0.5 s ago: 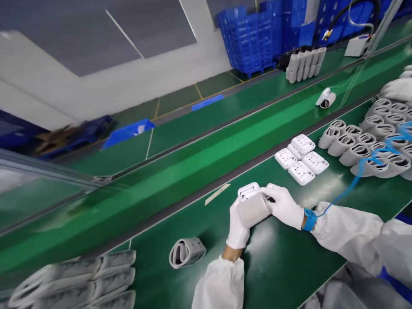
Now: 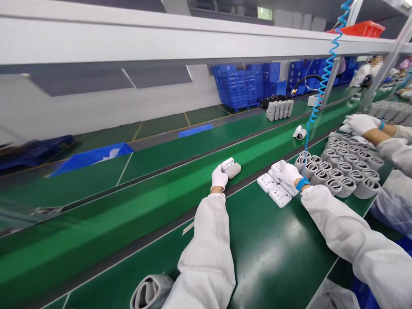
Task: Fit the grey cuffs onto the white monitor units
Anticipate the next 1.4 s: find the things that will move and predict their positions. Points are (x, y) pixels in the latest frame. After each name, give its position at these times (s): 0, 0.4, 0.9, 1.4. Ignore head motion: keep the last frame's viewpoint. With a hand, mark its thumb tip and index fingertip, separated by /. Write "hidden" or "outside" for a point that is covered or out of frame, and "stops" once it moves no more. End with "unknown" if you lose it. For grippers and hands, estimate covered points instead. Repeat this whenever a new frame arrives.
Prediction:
white monitor with grey cuff fitted: (230, 168) (215, 184) stops
white monitor unit: (278, 168) (235, 181) outside (203, 256)
rolled grey cuff: (151, 293) (151, 293) (153, 290) (237, 227)
left hand: (224, 155)/(224, 155) (235, 184)/(227, 173) outside (225, 243)/(225, 232)
right hand: (273, 166)/(278, 162) (240, 186)/(242, 163) (152, 302)/(140, 279) (232, 239)/(235, 211)

